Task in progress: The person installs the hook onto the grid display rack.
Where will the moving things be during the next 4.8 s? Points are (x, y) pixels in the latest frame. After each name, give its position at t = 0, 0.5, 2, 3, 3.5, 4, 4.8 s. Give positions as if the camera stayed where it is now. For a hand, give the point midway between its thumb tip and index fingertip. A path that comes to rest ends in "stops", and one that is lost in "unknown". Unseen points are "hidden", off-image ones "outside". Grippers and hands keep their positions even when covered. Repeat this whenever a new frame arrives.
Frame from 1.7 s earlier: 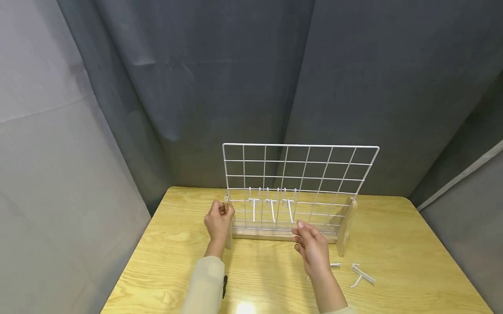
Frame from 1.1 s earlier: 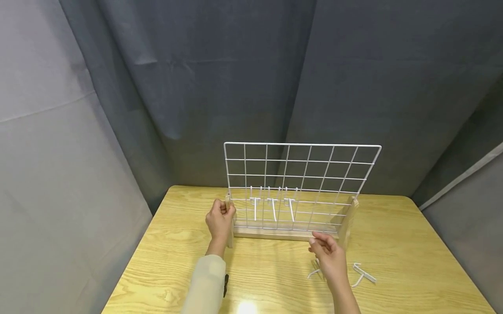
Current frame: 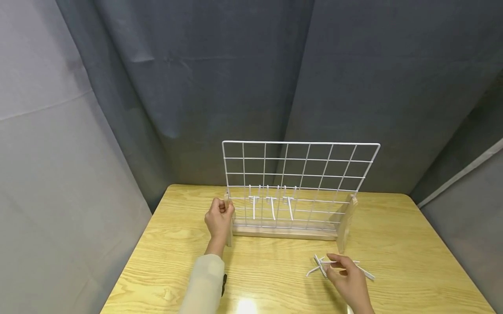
right hand: (332, 259) (330, 267) (324, 263) (321, 273) (321, 275) (322, 275) (320, 270)

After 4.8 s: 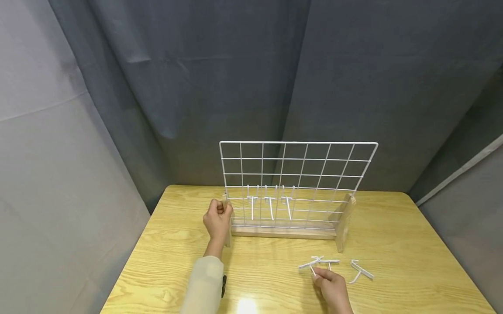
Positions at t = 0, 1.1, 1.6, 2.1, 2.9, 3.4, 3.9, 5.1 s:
white metal hook: (310, 265) (312, 239) (311, 230) (309, 214) (309, 199) stops
right hand: (319, 269) (315, 243) (316, 235) (315, 219) (314, 202) (312, 201) (314, 201) (333, 243)

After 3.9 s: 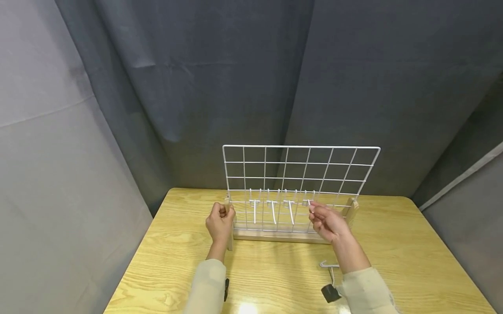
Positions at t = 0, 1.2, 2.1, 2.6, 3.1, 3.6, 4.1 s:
right hand: (316, 205) (336, 247) (341, 262) (344, 264) (344, 263) (343, 264) (341, 266)

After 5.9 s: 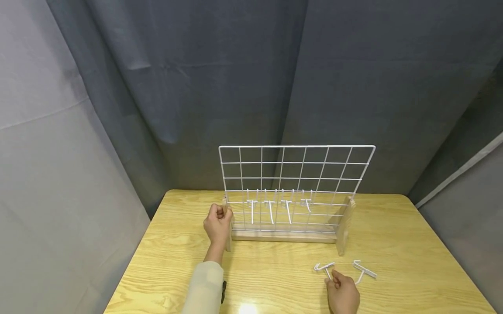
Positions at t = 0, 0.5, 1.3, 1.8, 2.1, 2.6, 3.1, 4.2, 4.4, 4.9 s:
white metal hook: (326, 269) (325, 267) (324, 258) (323, 233) (324, 224) (324, 208) (327, 203) stops
right hand: (336, 272) (335, 271) (332, 263) (327, 239) (328, 230) (330, 215) (333, 205) (334, 207) (335, 213) (339, 229)

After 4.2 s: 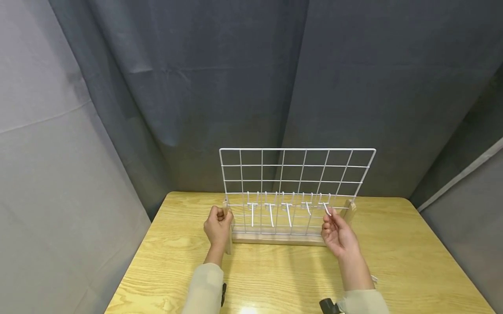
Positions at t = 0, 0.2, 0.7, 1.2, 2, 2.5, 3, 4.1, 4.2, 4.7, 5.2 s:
white metal hook: (375, 279) (375, 279) (375, 279) (375, 279) (375, 279) (375, 279) (365, 274) (363, 275) stops
right hand: (335, 210) (336, 216) (340, 233) (345, 245) (367, 261) (379, 270) (381, 274) (377, 272) (375, 269) (379, 268) (374, 275)

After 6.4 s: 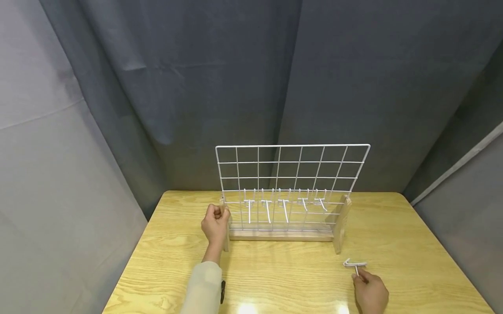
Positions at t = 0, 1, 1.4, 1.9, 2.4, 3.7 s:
white metal hook: (355, 266) (353, 262) (350, 250) (349, 233) (347, 220) (343, 200)
right hand: (362, 269) (360, 266) (352, 254) (351, 237) (351, 224) (346, 201)

